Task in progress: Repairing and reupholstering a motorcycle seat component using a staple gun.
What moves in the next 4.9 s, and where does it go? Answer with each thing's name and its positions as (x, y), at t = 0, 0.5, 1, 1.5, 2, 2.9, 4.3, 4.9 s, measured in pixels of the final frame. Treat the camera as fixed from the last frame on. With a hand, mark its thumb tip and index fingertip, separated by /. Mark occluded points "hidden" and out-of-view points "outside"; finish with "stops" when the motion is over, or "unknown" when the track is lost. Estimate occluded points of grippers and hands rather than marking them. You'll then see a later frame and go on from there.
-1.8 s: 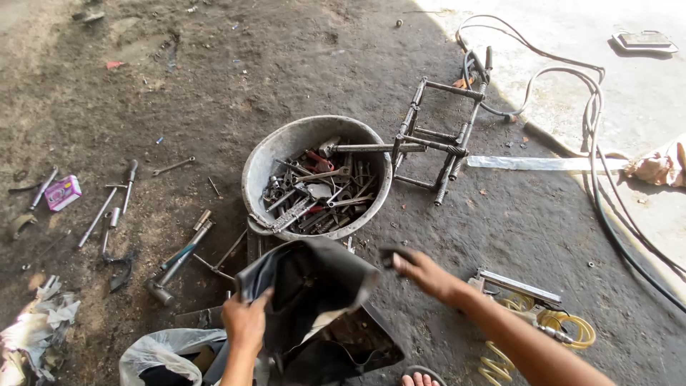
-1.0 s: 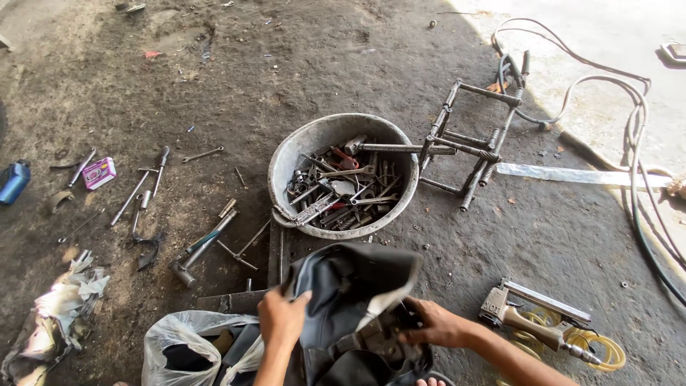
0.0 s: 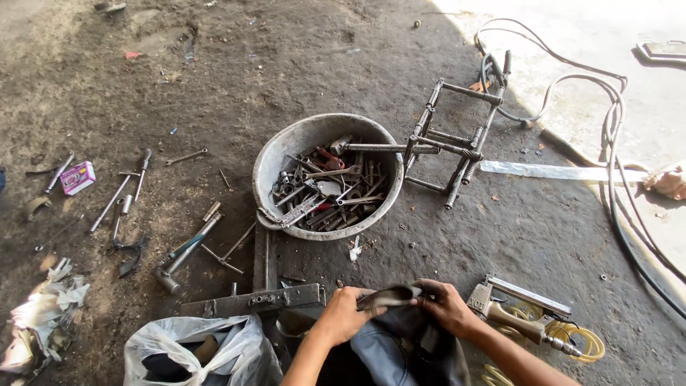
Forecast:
motorcycle seat with black vinyl cover: (386, 338) (392, 342) (397, 353) (391, 365) (383, 366) (366, 357) (375, 351) (390, 363)
left hand: (385, 313)/(380, 297) (393, 304)/(387, 298) (392, 316)/(401, 310) (379, 351)/(398, 324) (396, 363)/(389, 329) (322, 323)/(310, 313) (406, 379)/(387, 385) (395, 349)/(374, 303)
right hand: (413, 302)/(412, 288) (419, 307)/(406, 296) (422, 325)/(416, 304) (422, 364)/(423, 336) (398, 325)/(387, 313) (397, 296)/(391, 287) (410, 315)/(400, 298) (407, 320)/(397, 302)

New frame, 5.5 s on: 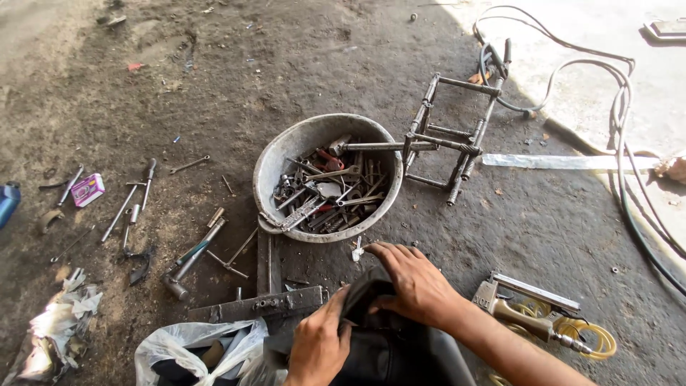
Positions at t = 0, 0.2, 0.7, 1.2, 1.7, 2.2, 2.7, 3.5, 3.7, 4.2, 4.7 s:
motorcycle seat with black vinyl cover: (384, 341) (368, 340) (356, 348) (361, 349) (356, 353) (357, 342) (357, 337) (346, 346) (344, 344) (336, 347) (331, 352)
left hand: (348, 323)/(344, 285) (332, 330)/(330, 279) (333, 313)/(332, 287) (336, 322)/(331, 296) (347, 360)/(331, 318) (313, 378)/(334, 316) (296, 350)/(333, 305) (336, 356)/(329, 347) (348, 355)/(343, 352) (349, 372)/(343, 366) (341, 375)/(339, 373)
right hand: (373, 309)/(367, 256) (367, 306)/(357, 259) (338, 306)/(334, 294) (346, 325)/(334, 271) (386, 375)/(379, 308) (384, 336)/(372, 284) (391, 322)/(377, 275) (377, 349)/(368, 305) (372, 361)/(357, 322) (369, 363)/(352, 346) (363, 377)/(346, 360)

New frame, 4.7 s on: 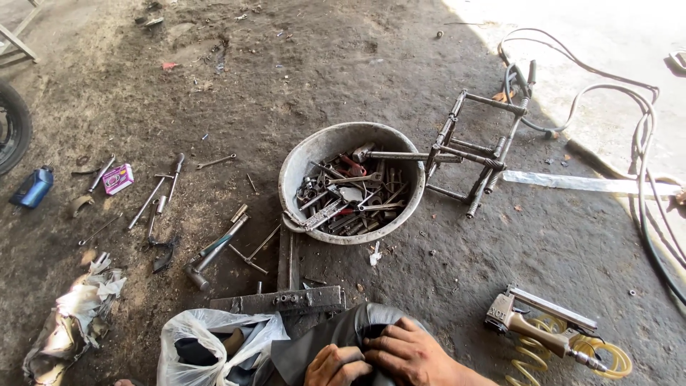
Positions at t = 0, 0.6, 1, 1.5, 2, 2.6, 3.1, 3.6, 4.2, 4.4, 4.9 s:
motorcycle seat with black vinyl cover: (354, 343) (360, 352) (364, 354) (367, 358) (374, 353) (380, 352) (384, 358) (379, 363) (372, 371) (373, 351) (377, 348)
left hand: (362, 367)/(361, 364) (362, 351)/(357, 306) (371, 352)/(363, 311) (361, 363)/(354, 325) (361, 347)/(352, 312) (353, 333)/(343, 306) (368, 335)/(331, 306) (347, 348)/(334, 320) (347, 338)/(336, 321) (347, 325)/(331, 323) (349, 310)/(338, 315)
right hand: (384, 369)/(369, 351) (387, 377)/(372, 365) (383, 384)/(373, 376) (406, 358)/(396, 325) (404, 376)/(409, 330) (442, 371)/(426, 334) (354, 337)/(336, 318) (362, 339)/(341, 319) (355, 325)/(342, 316) (365, 291)/(351, 288) (366, 290)/(355, 288)

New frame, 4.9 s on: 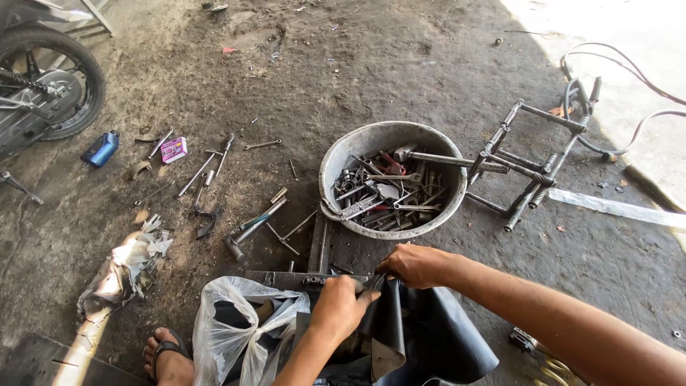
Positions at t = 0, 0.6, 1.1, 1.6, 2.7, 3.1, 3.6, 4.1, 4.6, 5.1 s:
motorcycle seat with black vinyl cover: (399, 335) (398, 333) (397, 338) (396, 334) (409, 331) (412, 329) (402, 332) (397, 338) stops
pneumatic staple gun with yellow coiled hose: (541, 347) (541, 347) (541, 347) (541, 347) (541, 347) (572, 338) (517, 287) (430, 273) (420, 277) (422, 285)
left hand: (376, 294)/(365, 298) (370, 304)/(366, 296) (375, 297)/(361, 270) (385, 290)/(374, 266) (390, 289)/(379, 273) (389, 285)/(378, 270) (392, 287)/(379, 270) (396, 291)/(382, 270) (399, 291)/(383, 270) (401, 305)/(376, 265)
right hand: (393, 279)/(382, 276) (388, 283)/(383, 280) (385, 281)/(378, 280) (385, 283)/(367, 275) (428, 291)/(412, 248) (544, 348)/(534, 310) (509, 297)/(504, 280) (430, 283)/(443, 280) (426, 290)/(433, 283) (426, 310)/(427, 292)

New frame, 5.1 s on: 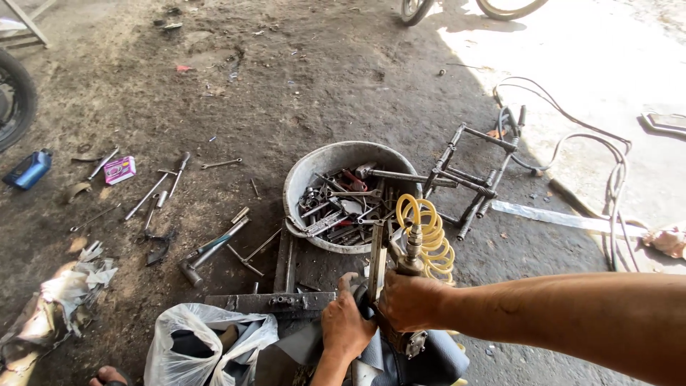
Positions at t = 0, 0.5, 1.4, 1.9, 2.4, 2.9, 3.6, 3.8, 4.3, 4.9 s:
motorcycle seat with black vinyl cover: (377, 348) (380, 344) (379, 346) (385, 339) (356, 329) (349, 316) (353, 313) (352, 313) (357, 314) (353, 322)
pneumatic staple gun with yellow coiled hose: (399, 289) (400, 287) (392, 288) (445, 278) (496, 324) (492, 337) stops
left hand: (378, 313)/(352, 276) (376, 311)/(355, 283) (369, 314)/(354, 281) (376, 311)/(354, 276) (309, 311)/(305, 293) (305, 327)/(290, 312) (339, 296)/(333, 276) (337, 293)/(333, 280) (341, 292)/(338, 282) (337, 316)/(328, 303)
right hand: (402, 314)/(402, 297) (405, 311)/(406, 297) (402, 311)/(397, 298) (444, 283)/(431, 271) (486, 324)/(485, 307) (388, 316)/(372, 258) (373, 305)/(372, 275) (365, 307)/(359, 276) (375, 298)/(366, 299) (376, 333)/(371, 339)

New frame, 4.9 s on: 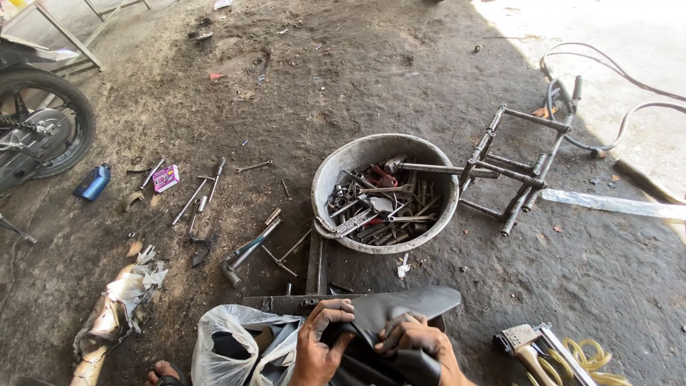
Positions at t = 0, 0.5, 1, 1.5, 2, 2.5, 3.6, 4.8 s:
motorcycle seat with black vinyl cover: (375, 338) (387, 354) (382, 351) (390, 338) (390, 335) (383, 335) stops
left hand: (359, 330)/(350, 317) (314, 324)/(332, 287) (379, 372)/(389, 324) (357, 344)/(376, 332) (356, 345)/(368, 326) (352, 344)/(376, 337) (361, 342)/(369, 315) (388, 326)/(380, 297)
right hand: (400, 353)/(396, 357) (410, 383)/(414, 383) (419, 381)/(420, 373) (419, 376)/(413, 340) (405, 364)/(404, 357) (403, 377)/(398, 359) (407, 380)/(391, 340) (396, 328)/(385, 301)

